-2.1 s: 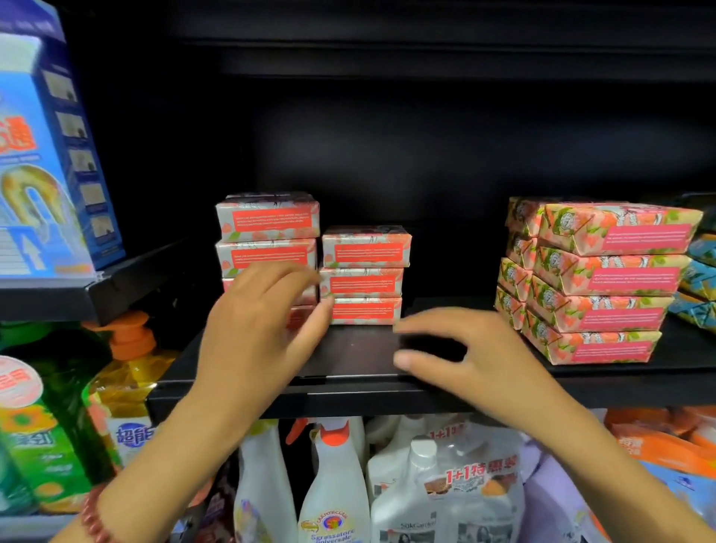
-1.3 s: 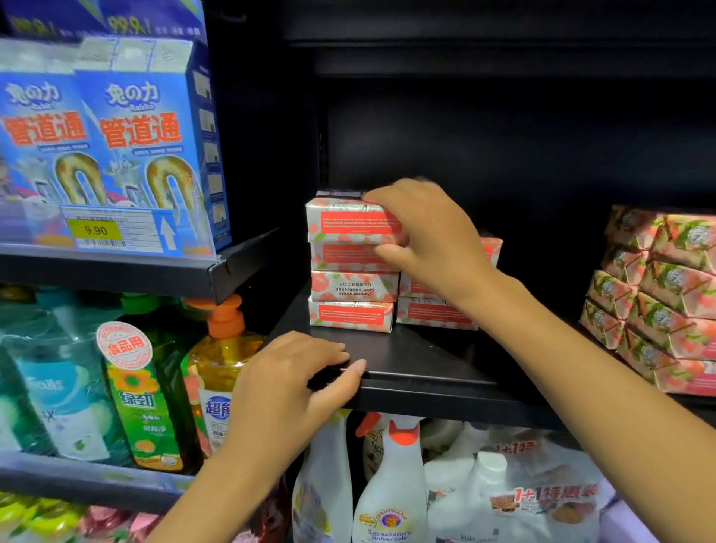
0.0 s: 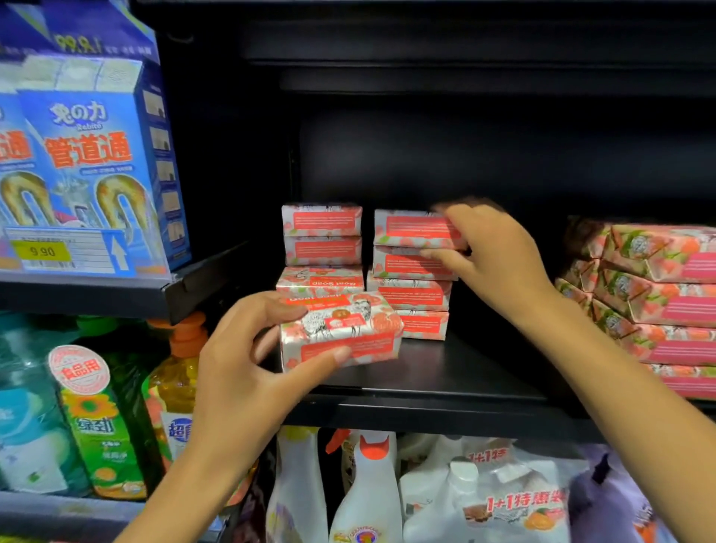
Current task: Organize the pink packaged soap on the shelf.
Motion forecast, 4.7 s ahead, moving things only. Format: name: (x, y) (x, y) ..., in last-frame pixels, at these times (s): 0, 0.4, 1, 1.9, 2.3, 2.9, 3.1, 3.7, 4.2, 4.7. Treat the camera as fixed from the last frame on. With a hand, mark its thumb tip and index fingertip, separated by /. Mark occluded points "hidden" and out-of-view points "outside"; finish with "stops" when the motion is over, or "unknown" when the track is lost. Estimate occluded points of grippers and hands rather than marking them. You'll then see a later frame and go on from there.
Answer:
pink and white wrapped soap: (340, 330) (358, 345) (384, 349) (435, 354) (434, 346) (394, 352) stops
pink and white soap with black lettering: (320, 281) (320, 281) (320, 281) (320, 281) (320, 281) (320, 281) (320, 281) (298, 282) (457, 288) (423, 296)
pink and white wrapped soap: (309, 330) (309, 330) (309, 330) (309, 330) (309, 330) (309, 330) (309, 330) (309, 330) (332, 322) (319, 339)
left hand: (346, 350)/(309, 316) (360, 371)/(327, 332) (388, 369)/(346, 335) (400, 374)/(396, 347) (387, 368)/(390, 350) (337, 370)/(326, 351) (307, 389)/(302, 378) (313, 396)/(306, 374) (344, 338)/(337, 282) (323, 353)/(316, 313)
right hand: (418, 247)/(433, 208) (426, 240)/(440, 202) (430, 268)/(439, 249) (477, 430)/(473, 388) (483, 426)/(470, 385) (445, 359)/(440, 318) (344, 311)/(343, 261) (313, 307)/(318, 280) (458, 310)/(461, 273) (432, 322)/(439, 279)

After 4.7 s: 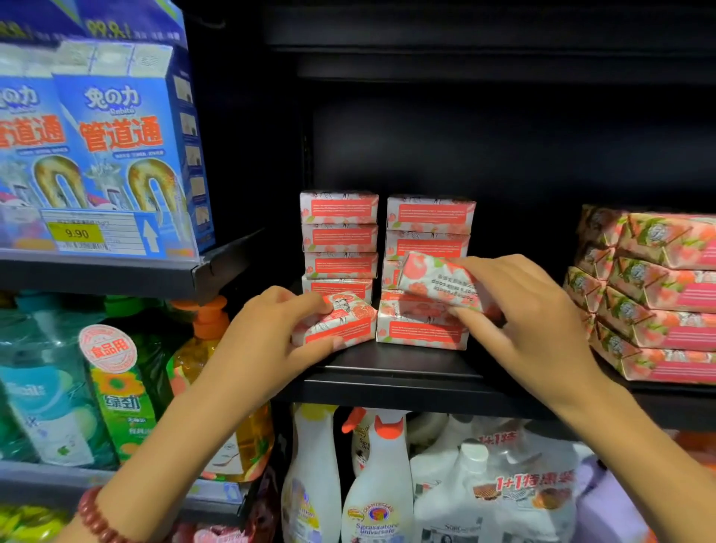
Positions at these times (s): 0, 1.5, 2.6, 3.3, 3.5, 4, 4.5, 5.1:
pink and white soap with black lettering: (441, 281) (431, 296) stops
pink and white wrapped soap: (339, 321) (448, 264) (433, 260) stops
pink and white wrapped soap: (339, 208) (339, 208) (339, 208) (328, 214) (297, 208) (488, 198) (587, 272) (424, 221)
pink and white wrapped soap: (339, 237) (339, 237) (339, 237) (339, 237) (339, 237) (339, 237) (348, 239) (312, 308)
left hand: (342, 335)/(334, 297) (452, 271)/(429, 240) (323, 365)/(320, 361) (316, 369)/(317, 358) (315, 369)/(317, 357) (341, 268)/(330, 221) (337, 262)/(335, 229) (317, 329)/(293, 289)
right hand: (450, 307)/(456, 265) (491, 408)/(490, 364) (337, 245)/(348, 207) (325, 228)/(328, 189) (305, 240)/(312, 210) (483, 217)/(501, 166) (565, 287)/(578, 246) (419, 252)/(429, 209)

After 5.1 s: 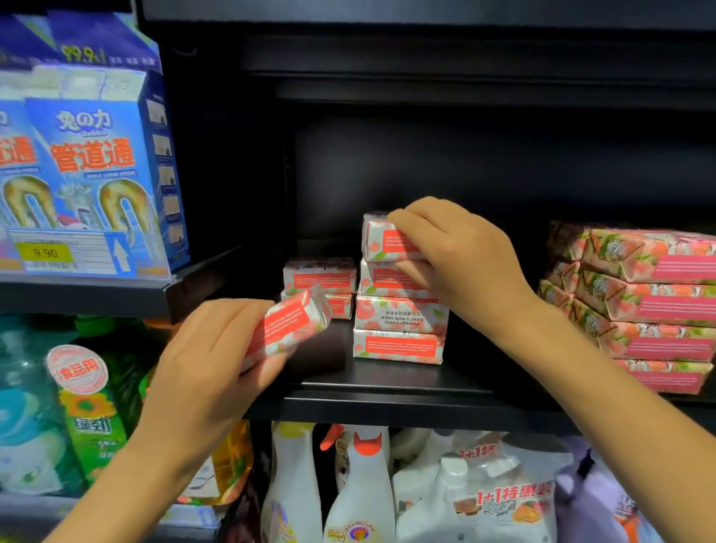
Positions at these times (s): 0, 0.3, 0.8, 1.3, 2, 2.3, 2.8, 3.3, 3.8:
pink and white wrapped soap: (286, 325) (308, 348) (422, 376) (431, 368) (415, 350) (408, 350) (397, 350) stops
pink and white wrapped soap: (320, 275) (320, 275) (320, 275) (320, 275) (320, 275) (320, 275) (320, 275) (325, 280) (260, 333)
left hand: (291, 345)/(267, 306) (312, 368)/(288, 323) (415, 389)/(404, 348) (422, 383)/(413, 353) (405, 367)/(401, 341) (404, 369)/(400, 341) (350, 303)/(334, 265) (313, 301)/(309, 261) (263, 360)/(251, 329)
right hand: (393, 267)/(402, 226) (380, 255)/(392, 224) (486, 385)/(480, 354) (491, 417)/(489, 379) (492, 417)/(489, 379) (479, 417)/(484, 379) (451, 414)/(465, 375) (451, 403)/(463, 376) (452, 386)/(459, 350)

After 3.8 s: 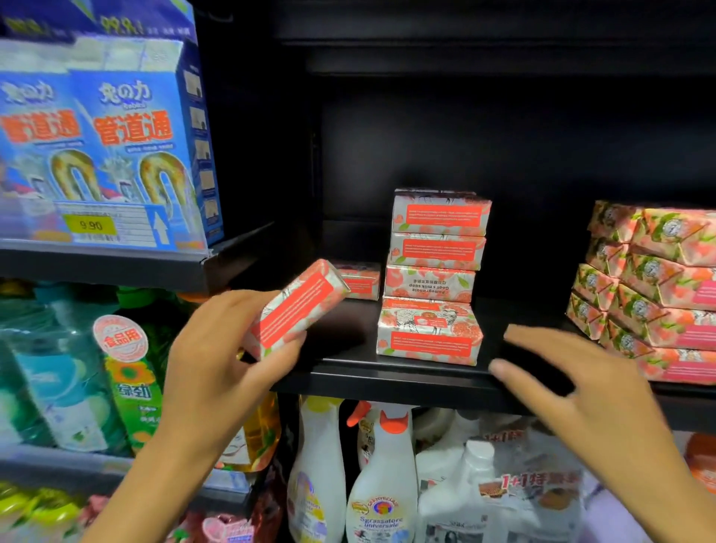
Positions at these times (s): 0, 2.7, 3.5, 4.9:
pink and white wrapped soap: (295, 308) (428, 301) (455, 312) (455, 312)
pink and white wrapped soap: (358, 282) (382, 379) (461, 273) (433, 264)
pink and green rose soap: (677, 236) (677, 236) (677, 236) outside
left hand: (297, 335)/(284, 305) (368, 393)/(361, 336) (468, 303)/(443, 254) (634, 384)/(596, 385)
right hand: (488, 368)/(494, 333) (411, 318)/(416, 273) (510, 405)/(503, 354) (715, 286)/outside

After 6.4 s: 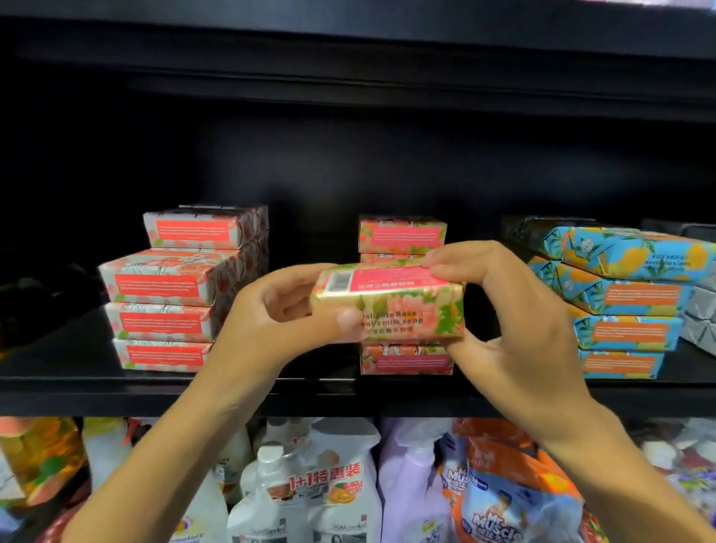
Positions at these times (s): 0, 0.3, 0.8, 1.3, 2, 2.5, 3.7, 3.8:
pink and green rose soap: (387, 302) (374, 300) (365, 324) (305, 358) (313, 341) (316, 319) hidden hidden
pink and green rose soap: (394, 259) (394, 259) (394, 259) (394, 259) (394, 259) (394, 259) (363, 309) (351, 307)
left hand: (364, 336)/(359, 273) (356, 353)/(339, 258) (347, 382)/(319, 257) (301, 410)/(290, 319) (283, 375)/(304, 340) (298, 330)/(314, 305) (358, 301)/(354, 331) (351, 316)/(354, 321)
right hand: (425, 311)/(431, 272) (402, 379)/(413, 243) (374, 351)/(371, 267) (349, 377)/(343, 333) (386, 408)/(375, 389) (385, 408)/(375, 392) (399, 302)/(390, 275) (380, 308)/(379, 281)

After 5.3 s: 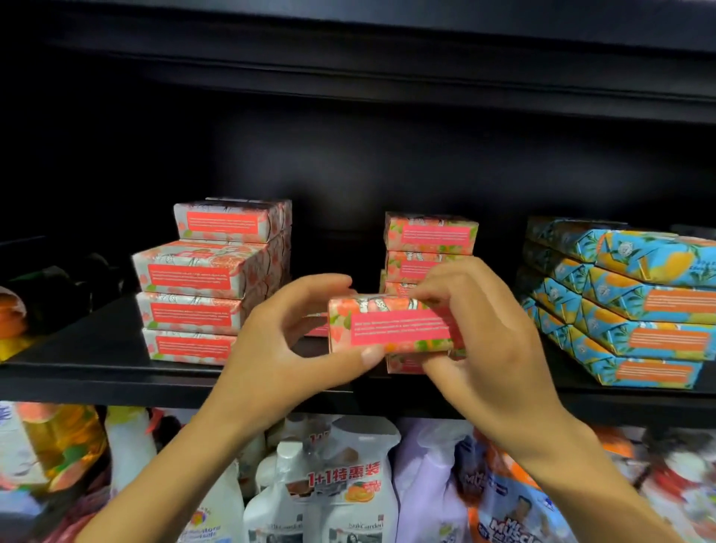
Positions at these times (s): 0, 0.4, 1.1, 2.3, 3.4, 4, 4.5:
pink and green rose soap: (389, 324) (362, 331) (342, 301) (337, 283) stops
pink and green rose soap: (440, 325) (440, 325) (440, 325) (429, 321) (402, 323) (399, 333) (373, 332)
left hand: (379, 361)/(361, 282) (353, 384)/(339, 305) (348, 312)/(294, 261) (348, 353)/(341, 369) (399, 358)/(375, 281) (390, 368)/(379, 293) (379, 381)/(354, 304)
right hand: (413, 334)/(416, 291) (404, 353)/(415, 314) (394, 412)/(388, 385) (425, 359)/(437, 300) (463, 327)/(434, 295) (400, 358)/(406, 288) (404, 342)/(413, 314)

